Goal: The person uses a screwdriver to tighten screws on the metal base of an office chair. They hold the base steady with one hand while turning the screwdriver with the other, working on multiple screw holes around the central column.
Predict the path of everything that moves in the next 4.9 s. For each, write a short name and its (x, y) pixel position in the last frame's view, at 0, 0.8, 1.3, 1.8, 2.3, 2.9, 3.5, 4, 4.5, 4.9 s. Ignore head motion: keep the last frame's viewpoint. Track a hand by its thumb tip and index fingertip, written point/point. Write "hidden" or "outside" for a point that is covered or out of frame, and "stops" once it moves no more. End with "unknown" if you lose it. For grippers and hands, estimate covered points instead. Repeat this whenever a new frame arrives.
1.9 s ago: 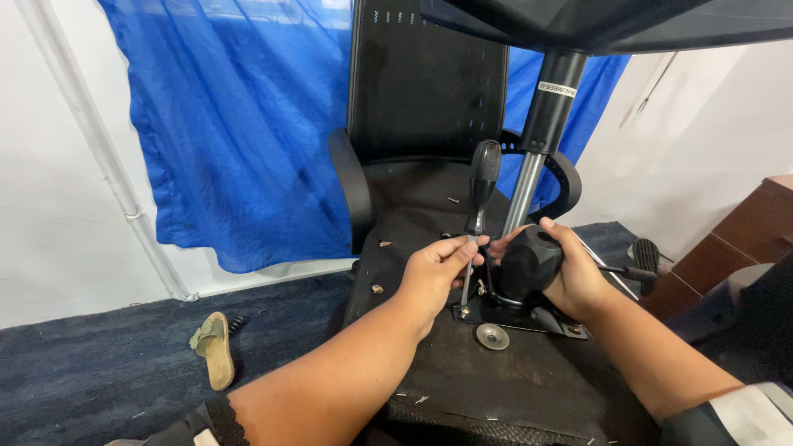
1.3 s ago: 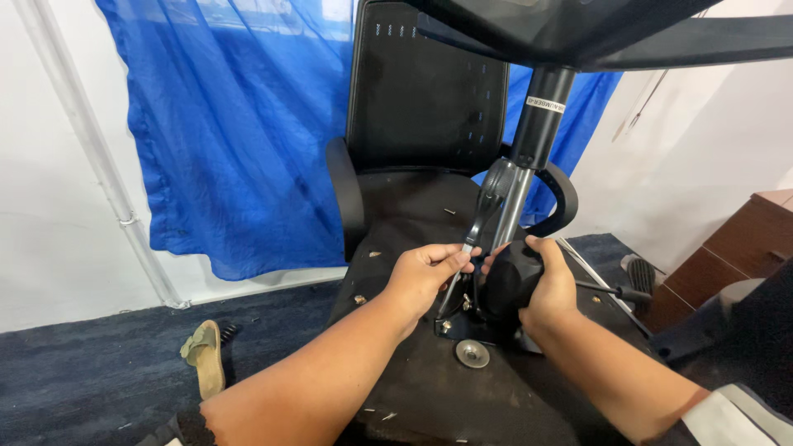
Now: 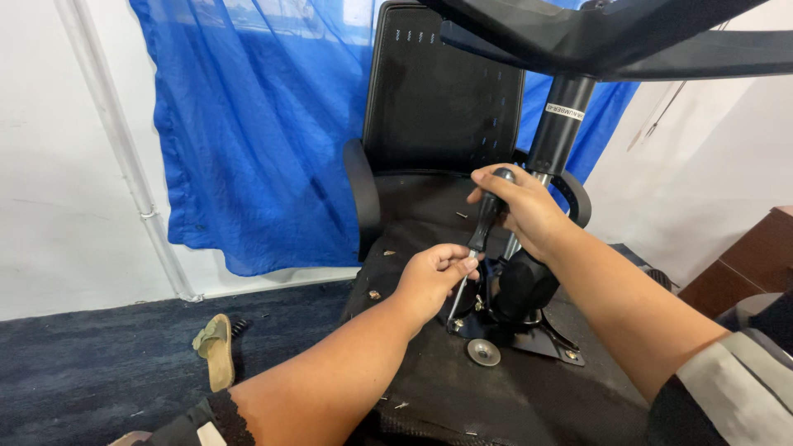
left hand: (475, 260)/(479, 256) (459, 329)/(463, 321) (465, 321)/(459, 317) (462, 321)/(459, 318) (465, 320)/(462, 313) (467, 327)/(460, 316) (470, 325)/(460, 315) (468, 324)/(462, 315) (470, 326)/(459, 316) (466, 327)/(454, 315)
right hand: (479, 173)/(475, 175) (479, 190)/(483, 177) (482, 190)/(488, 177) (485, 188)/(488, 177) (491, 186)/(501, 170) (490, 185)/(495, 175) (489, 184)/(488, 165) (488, 186)/(488, 165) (487, 187)/(485, 166) (487, 183)/(485, 174)

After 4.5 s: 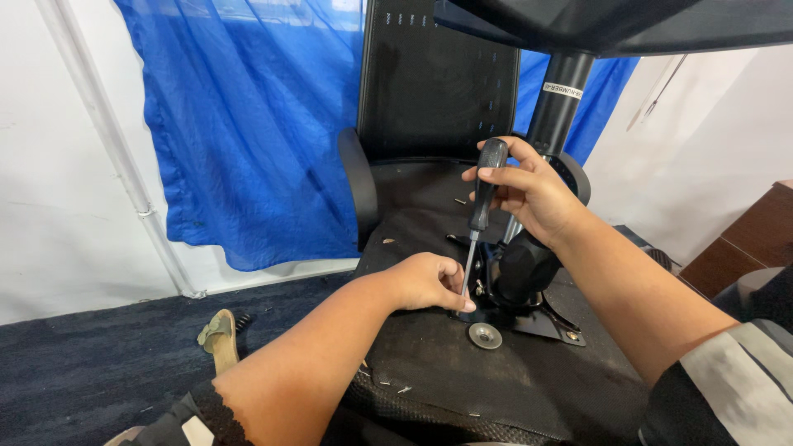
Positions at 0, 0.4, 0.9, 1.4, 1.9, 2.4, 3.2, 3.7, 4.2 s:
left hand: (471, 311)/(459, 301) (467, 312)/(454, 301) (480, 272)/(475, 270) (477, 203)/(489, 211) (462, 207)/(484, 210) (461, 213)/(478, 214) (454, 215)/(479, 220) (451, 209)/(482, 214) (454, 212)/(476, 220)
right hand: (484, 169)/(482, 147) (484, 164)/(481, 155) (480, 176)/(487, 166) (487, 167)/(462, 162) (495, 167)/(462, 169) stops

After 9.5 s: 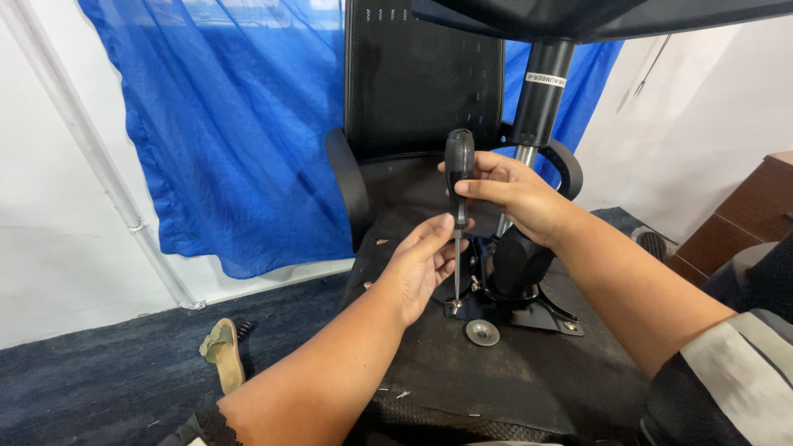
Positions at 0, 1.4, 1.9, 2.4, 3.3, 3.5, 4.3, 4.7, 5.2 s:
black-handled screwdriver: (458, 214) (461, 222) (481, 215) (481, 217) (478, 219) stops
left hand: (448, 216)/(461, 218) (450, 221)/(464, 227) (465, 307)/(462, 302) (462, 318)/(456, 306) (468, 324)/(454, 306) (466, 321)/(455, 308) (460, 320)/(463, 307) (459, 318)/(465, 310) (457, 314)/(469, 304)
right hand: (458, 186)/(443, 169) (461, 190)/(448, 181) (474, 160)/(458, 168) (474, 163)/(459, 170) (469, 169)/(459, 172) (468, 170)/(460, 173) (461, 177)/(461, 179) stops

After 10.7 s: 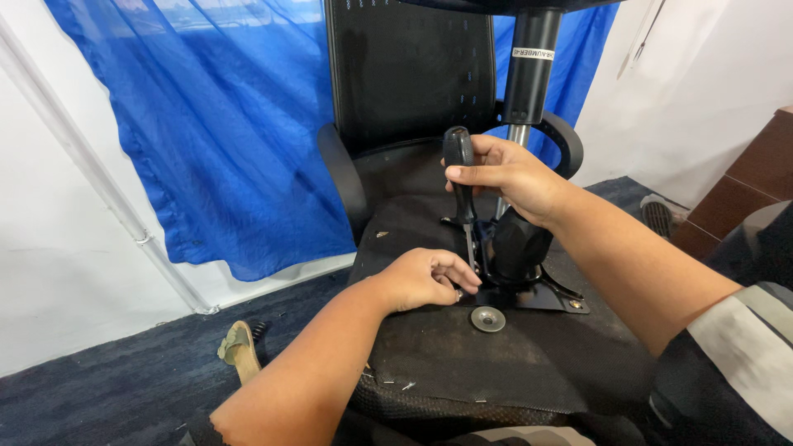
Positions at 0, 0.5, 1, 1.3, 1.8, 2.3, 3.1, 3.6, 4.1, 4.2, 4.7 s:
left hand: (459, 298)/(475, 283) (460, 303)/(461, 276) (465, 300)/(457, 276) (464, 297)/(457, 284) (465, 293)/(454, 287) (467, 295)/(451, 289) (470, 295)/(460, 293) (471, 294)/(455, 289) (473, 295)/(455, 289) (472, 296)/(454, 290) (466, 295)/(462, 292)
right hand: (451, 172)/(450, 166) (451, 172)/(453, 167) (452, 167)/(453, 165) (455, 159)/(452, 157) (463, 150)/(449, 152) (463, 150)/(446, 152) (460, 150)/(446, 151) (459, 157)/(459, 150) (457, 160)/(454, 152) (460, 172)/(449, 150) (448, 183)/(445, 155)

